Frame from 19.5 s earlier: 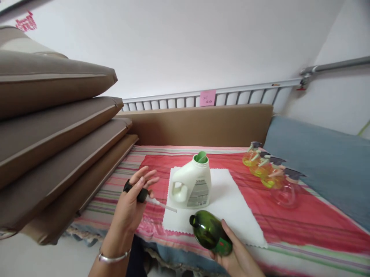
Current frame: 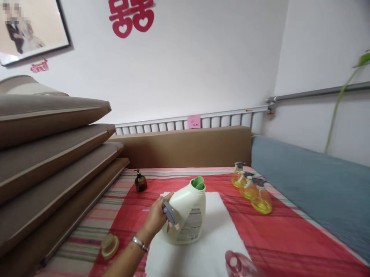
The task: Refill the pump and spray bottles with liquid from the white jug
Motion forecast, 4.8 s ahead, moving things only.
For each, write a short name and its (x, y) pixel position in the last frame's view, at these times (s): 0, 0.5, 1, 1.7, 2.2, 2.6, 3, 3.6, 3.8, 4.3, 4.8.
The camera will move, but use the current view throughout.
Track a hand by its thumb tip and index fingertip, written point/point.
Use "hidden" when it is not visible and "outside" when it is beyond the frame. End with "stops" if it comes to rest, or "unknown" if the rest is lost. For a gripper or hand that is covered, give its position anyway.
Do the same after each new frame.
white detergent jug: (186, 214) (198, 215) (201, 215) (202, 215) (203, 215) (202, 215) (203, 215) (202, 215) (203, 215) (201, 215) (197, 215)
clear pink bottle: hidden (274, 212) (263, 200) (262, 193) (262, 191) (261, 189) (258, 186) (246, 180) (238, 179) (217, 181) (217, 178)
gray and pink spray head: (170, 213) (183, 211) (186, 212) (187, 212) (188, 212) (188, 212) (188, 212) (188, 212) (188, 212) (186, 213) (184, 214)
left hand: (167, 211)/(172, 194) (177, 207)/(188, 193) (179, 209)/(191, 193) (181, 209)/(192, 194) (181, 208)/(193, 194) (180, 208)/(193, 194) (181, 209)/(193, 194) (182, 211)/(193, 193) (182, 209)/(193, 194) (181, 209)/(191, 194) (181, 210)/(188, 196)

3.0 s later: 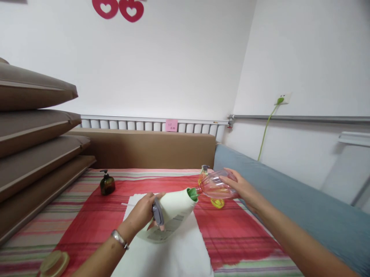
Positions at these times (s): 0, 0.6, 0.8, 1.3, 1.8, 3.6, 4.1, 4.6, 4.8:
white detergent jug: (172, 215) (172, 215) (172, 215) (170, 215) (166, 215) (150, 213) stops
clear pink bottle: (218, 185) (210, 180) (204, 179) (188, 181) (188, 179) (190, 251) (181, 260) (171, 271) (166, 276)
gray and pink spray head: (158, 213) (158, 213) (159, 213) (156, 214) (154, 216) (131, 214) (130, 214) (80, 217) (42, 239)
left hand: (151, 211)/(164, 194) (152, 212)/(165, 194) (152, 211)/(165, 195) (151, 211)/(163, 195) (151, 212)/(160, 196) (131, 216)/(138, 198) (129, 216)/(135, 198) (99, 209)/(100, 193) (72, 216)/(81, 199)
right hand: (220, 174)/(222, 169) (210, 174)/(213, 161) (203, 177)/(204, 159) (187, 189)/(178, 166) (187, 181)/(182, 161) (199, 240)/(193, 239) unknown

